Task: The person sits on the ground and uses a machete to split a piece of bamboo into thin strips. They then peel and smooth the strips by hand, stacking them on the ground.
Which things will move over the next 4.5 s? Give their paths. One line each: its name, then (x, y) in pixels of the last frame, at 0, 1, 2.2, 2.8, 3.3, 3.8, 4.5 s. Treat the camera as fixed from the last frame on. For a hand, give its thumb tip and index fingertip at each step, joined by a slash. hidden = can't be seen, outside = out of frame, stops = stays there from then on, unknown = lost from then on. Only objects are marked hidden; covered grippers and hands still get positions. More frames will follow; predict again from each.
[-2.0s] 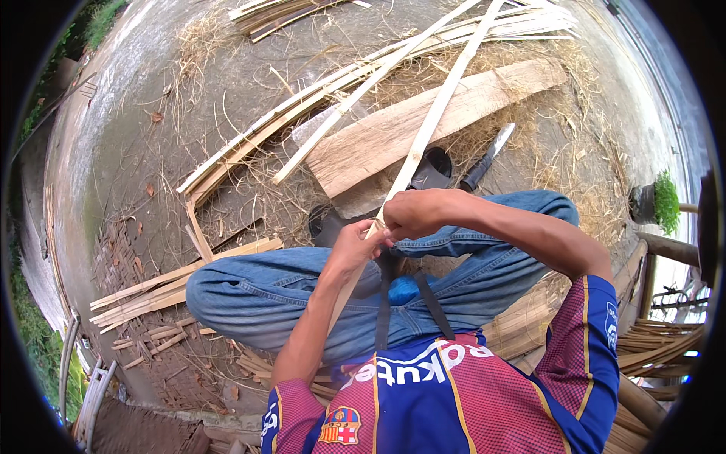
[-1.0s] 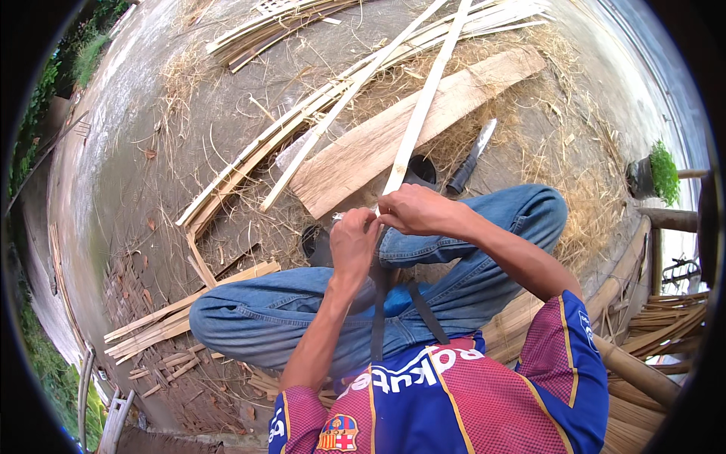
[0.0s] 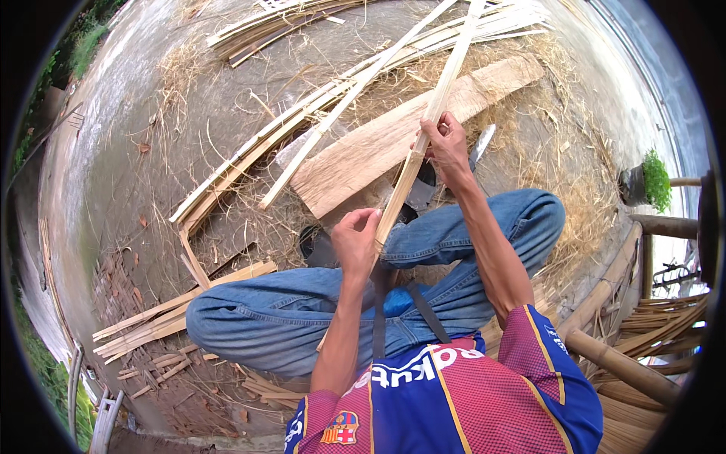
tied bundle of pale bamboo strips: (427, 129) (426, 134) (431, 121) (422, 106) (370, 73) (368, 66) (321, 97)
thin bamboo tying fiber: hidden hidden (374, 98) (581, 36) hidden hidden hidden
left hand: (376, 212)/(373, 212) (395, 218)/(387, 220) (361, 222)/(341, 207) (354, 275)/(342, 278) (311, 164)/(295, 166) (302, 147)/(289, 144) (152, 328)/(156, 316)
right hand: (422, 120)/(424, 123) (401, 223)/(407, 221) (363, 110)/(369, 108) (576, 75)/(572, 68) (559, 120)/(555, 117) (552, 115)/(547, 112) (489, 114)/(486, 111)

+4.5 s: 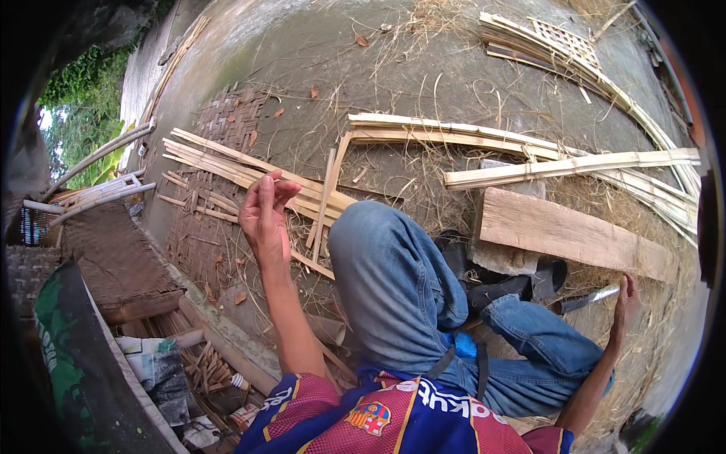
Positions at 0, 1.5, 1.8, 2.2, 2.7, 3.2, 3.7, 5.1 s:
bunch of long bamboo strips with dark bark: (252, 167) (252, 167) (252, 167) (277, 165) (269, 171) (311, 170) (385, 145) (457, 205)
short flat bamboo slat: (324, 202) (320, 188) (314, 175) (331, 149) (336, 182) stops
left hand: (274, 185)/(286, 178) (327, 229)/(317, 229) (317, 219)/(309, 217) (324, 200)/(315, 197) (330, 232)/(310, 226) (299, 163)/(305, 160) (338, 119)/(346, 120) (437, 192)/(440, 183)
right hand: (626, 279)/(626, 274) (613, 285)/(613, 284) (552, 208)/(545, 203) (333, 212)/(341, 170) (373, 201)/(379, 193) (474, 215)/(483, 198) (566, 225)/(573, 215) (555, 247)/(553, 249)

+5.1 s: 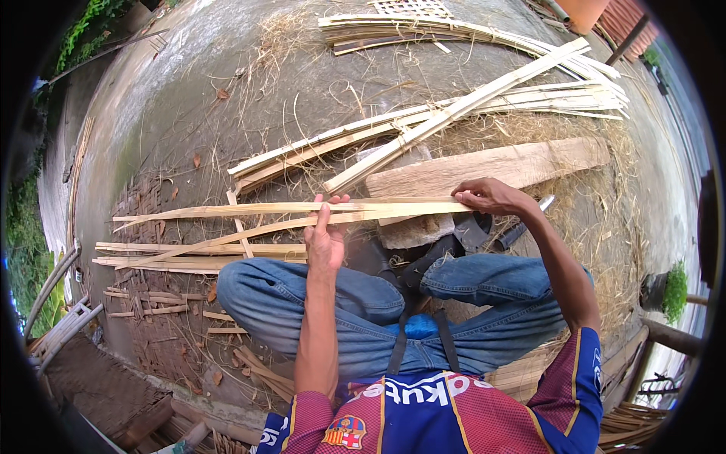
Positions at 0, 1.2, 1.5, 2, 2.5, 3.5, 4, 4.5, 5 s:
bunch of long bamboo strips with dark bark: (323, 211) (319, 215) (324, 219) (324, 222) (325, 227) (325, 221) stops
left hand: (322, 205)/(324, 195) (320, 216)/(325, 216) (327, 228)/(329, 228) (337, 226)/(340, 230) (347, 227)/(349, 227) (347, 234)/(349, 229) (344, 232)/(348, 229) (306, 233)/(322, 232) (339, 209)/(355, 225)
right hand: (455, 197)/(458, 199) (452, 212)/(460, 219) (453, 209)/(466, 222) (451, 221)/(462, 214) (454, 225)/(471, 227) (438, 218)/(433, 203) (461, 224)/(458, 213) (460, 222)/(462, 213) (459, 219)/(466, 228)

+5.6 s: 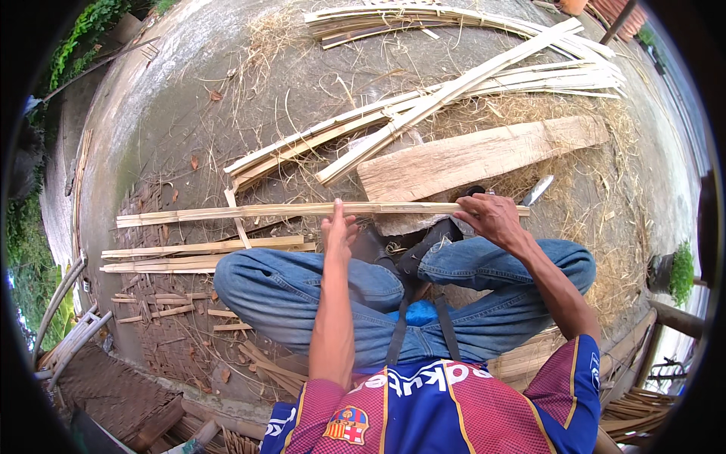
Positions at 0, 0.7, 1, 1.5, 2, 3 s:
bunch of long bamboo strips with dark bark: (323, 209) (350, 167) (294, 164) (377, 204) (454, 127) (468, 131)
left hand: (332, 198)/(342, 214) (224, 162)/(244, 175) (257, 146)/(284, 161) (468, 157)/(492, 165) (266, 234)/(235, 173) (373, 224)/(355, 260)
right hand: (457, 215)/(461, 204) (564, 180)/(568, 166) (451, 220)/(448, 201) (339, 181)/(314, 199) (529, 91)/(515, 114) (547, 74)/(522, 83)

